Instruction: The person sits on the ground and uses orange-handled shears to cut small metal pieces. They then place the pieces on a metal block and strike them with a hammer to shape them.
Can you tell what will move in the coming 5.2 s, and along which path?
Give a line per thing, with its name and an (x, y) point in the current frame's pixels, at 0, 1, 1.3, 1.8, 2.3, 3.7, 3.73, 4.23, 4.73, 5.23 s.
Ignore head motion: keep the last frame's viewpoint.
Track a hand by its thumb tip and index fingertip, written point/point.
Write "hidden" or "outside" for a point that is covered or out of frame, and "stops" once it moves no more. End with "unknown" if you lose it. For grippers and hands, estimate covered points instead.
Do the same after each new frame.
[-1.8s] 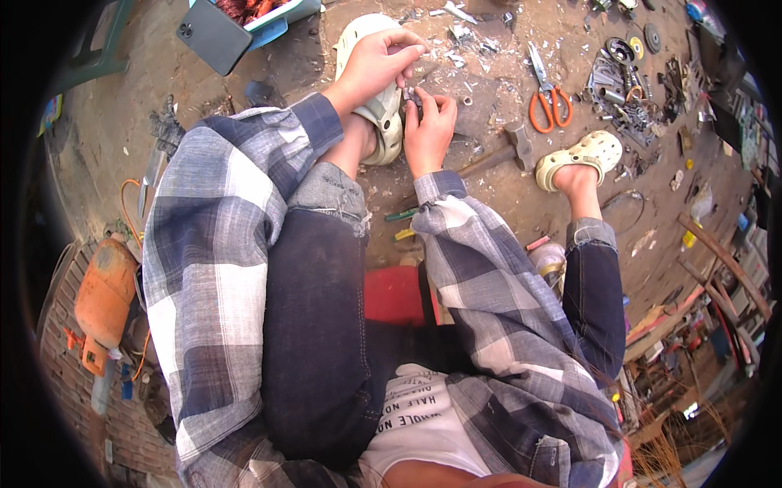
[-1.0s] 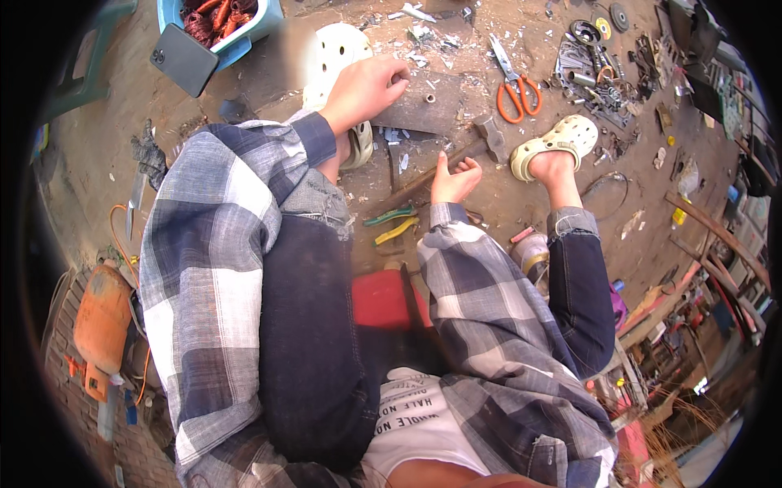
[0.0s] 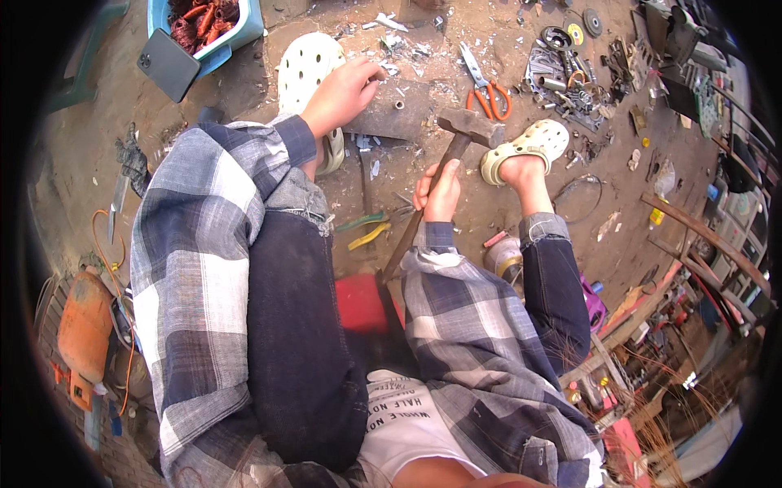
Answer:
sledge hammer with wooden handle: (452, 151) (442, 155) (409, 140) (456, 146) (455, 146) (435, 149) (433, 149) (416, 149) (418, 150) (416, 156)
left hand: (376, 83)/(380, 76) (375, 74)/(378, 70) (377, 76)/(381, 71) (380, 108)/(386, 101) (393, 100)/(405, 82) (373, 64)/(379, 54) (369, 50)/(376, 41) (365, 55)/(354, 46) (364, 50)/(360, 45) (384, 66)/(385, 54)
right hand: (461, 164)/(432, 173) (433, 169)/(415, 175) (413, 151)/(402, 169) (463, 160)/(435, 175) (458, 160)/(434, 176) (430, 157)/(414, 181) (427, 157)/(413, 181) (396, 157)/(387, 172) stops

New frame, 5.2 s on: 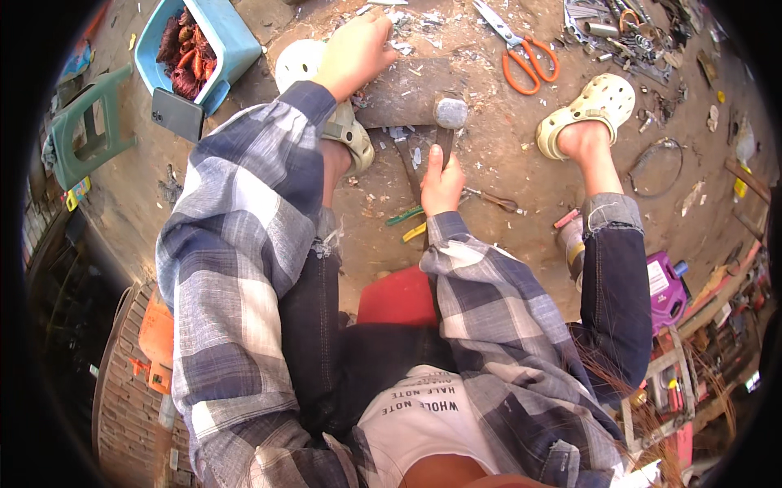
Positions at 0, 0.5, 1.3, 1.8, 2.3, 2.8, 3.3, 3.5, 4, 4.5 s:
sledge hammer with wooden handle: (444, 142) (460, 141) (450, 131) stops
small metal tube: hidden (413, 86) hidden hidden (411, 54) (406, 72) outside (343, 6) (357, 5) (416, 74)
left hand: (390, 51)/(387, 39) (400, 92)/(405, 65) (370, 67)/(372, 50) (407, 26)/(410, 19) (412, 62)/(413, 49) (401, 70)/(407, 66) outside/(375, 5) outside outside (419, 62)/(440, 64)
right hand: (433, 147)/(429, 158) (452, 150)/(445, 166) (448, 147)/(434, 166) (452, 145)/(440, 170) (441, 146)/(433, 171) (448, 141)/(435, 167) stops

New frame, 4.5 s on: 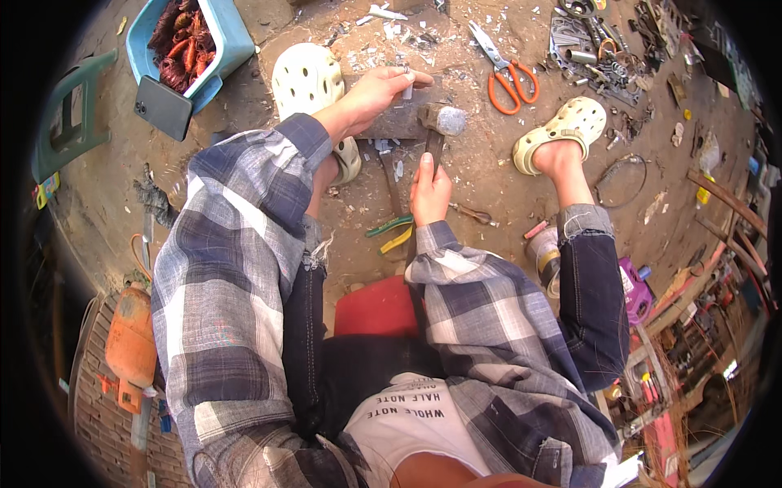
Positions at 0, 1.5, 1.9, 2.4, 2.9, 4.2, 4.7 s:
sledge hammer with wooden handle: (434, 146) (433, 150) (431, 149) (437, 146) (424, 143) (506, 156) (487, 163)
small metal tube: (408, 88) (417, 85) (409, 92) (400, 101) (400, 101) (400, 101) (445, 84)
left hand: (411, 76)/(429, 80) (414, 93)/(419, 78) (402, 107)/(410, 88) (365, 93)/(361, 80) (367, 77)/(363, 67) (399, 86)/(402, 75) (465, 117)/(462, 106)
right hand: (428, 154)/(418, 177) (422, 155)/(416, 175) (423, 154)/(416, 177) (436, 157)/(424, 179) (426, 154)/(419, 178) (509, 160)/(483, 173) (479, 170)/(465, 184)

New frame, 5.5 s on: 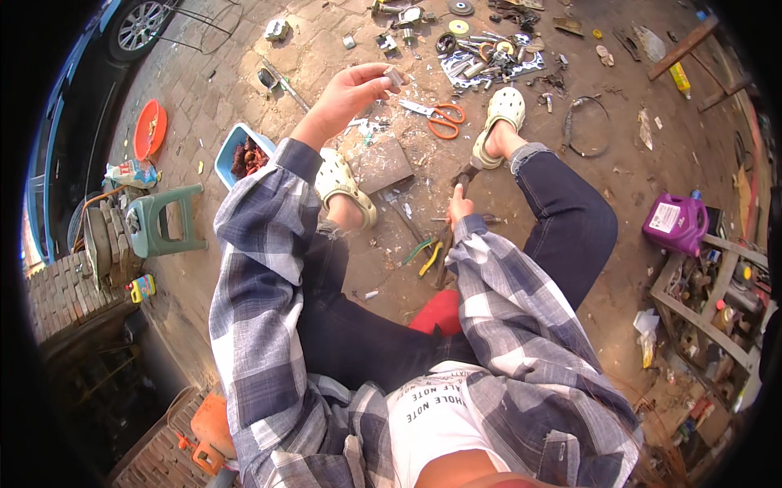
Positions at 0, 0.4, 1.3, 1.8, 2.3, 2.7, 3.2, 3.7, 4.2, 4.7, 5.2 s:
sledge hammer with wooden handle: (459, 195) (445, 212) (459, 211) (446, 172) (446, 172) (446, 172) (446, 172) (446, 172) (446, 172) (446, 172) (459, 170)
small metal tube: (395, 78) (474, 200) (389, 195) (405, 195) (409, 203) (398, 202) (379, 199) (379, 227) (387, 199) (393, 189) (407, 158)
left hand: (390, 83)/(400, 72) (447, 197)/(458, 178) (400, 199)/(396, 180) (403, 204)/(404, 184) (404, 207)/(408, 189) (398, 206)/(403, 187) (382, 207)/(389, 180) (384, 221)/(385, 200) (387, 210)/(392, 181) (396, 185)/(392, 186) (415, 160)/(406, 159)
right hand: (462, 182)/(449, 205) (440, 202)/(430, 227) (452, 206)/(470, 203) (414, 251)/(441, 247) (402, 256)/(431, 249) (399, 258)/(424, 252) (395, 244)/(420, 251) (395, 228)/(382, 224) (407, 200)/(407, 176) (447, 165)/(452, 161) (463, 159)/(460, 158)

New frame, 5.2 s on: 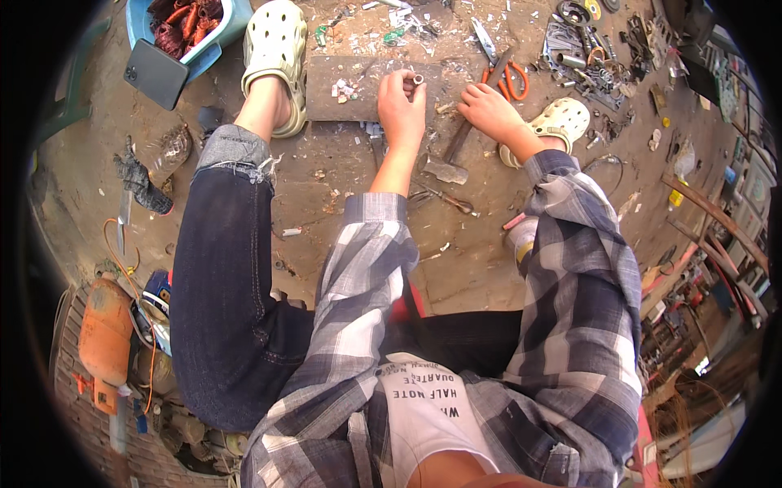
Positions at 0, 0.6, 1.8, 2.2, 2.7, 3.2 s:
sledge hammer with wooden handle: (466, 129) (483, 179) (447, 134) (421, 145) (416, 145) (452, 147)
small metal tube: (417, 81) (428, 86) (376, 46) (390, 61) (405, 78) (419, 95)
left hand: (423, 86)/(413, 78) (400, 82)/(394, 83) (384, 52)/(369, 44) (388, 32)/(378, 35) (383, 30)/(375, 26) (421, 101)/(417, 86)
right hand: (472, 113)/(468, 109) (498, 189)/(519, 188) (449, 164)/(425, 195) (417, 168)/(401, 197) (417, 165)/(403, 198) (450, 171)/(433, 199)

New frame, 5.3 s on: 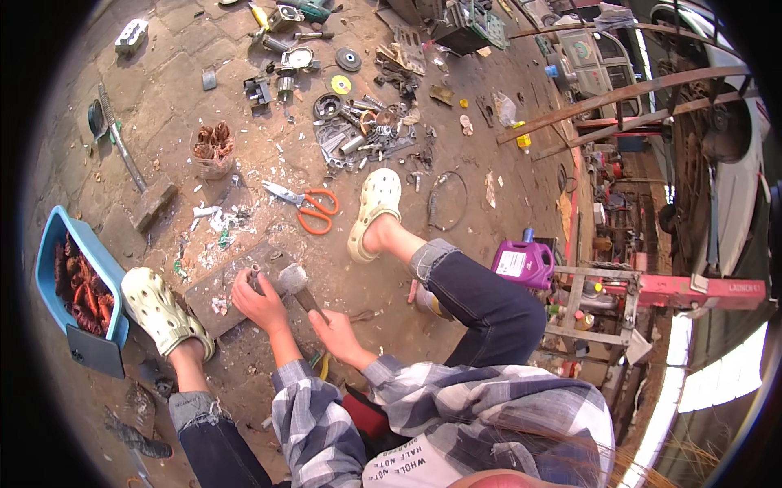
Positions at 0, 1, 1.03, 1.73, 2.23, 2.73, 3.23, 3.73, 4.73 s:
sledge hammer with wooden handle: (307, 301) (291, 293) (294, 294) (288, 296) (325, 260) (328, 269) stops
small metal tube: (254, 276) (255, 280) (255, 281) (238, 290) (285, 282) (304, 294) (295, 273) (252, 273) (247, 279)
left hand: (257, 277)/(247, 273) (259, 277)/(248, 272) (259, 278)/(248, 273) (241, 293)/(235, 288) (288, 282)/(274, 277) (311, 297)/(296, 292) (301, 278)/(287, 276) (255, 280)/(244, 268) (250, 278)/(239, 268)
right hand: (308, 313)/(316, 330) (303, 312)/(311, 340) (303, 313)/(312, 342) (297, 311)/(314, 331) (336, 281)/(331, 312) (333, 277)/(335, 295) (328, 282)/(330, 300) (327, 283)/(329, 301) (322, 285)/(324, 304)

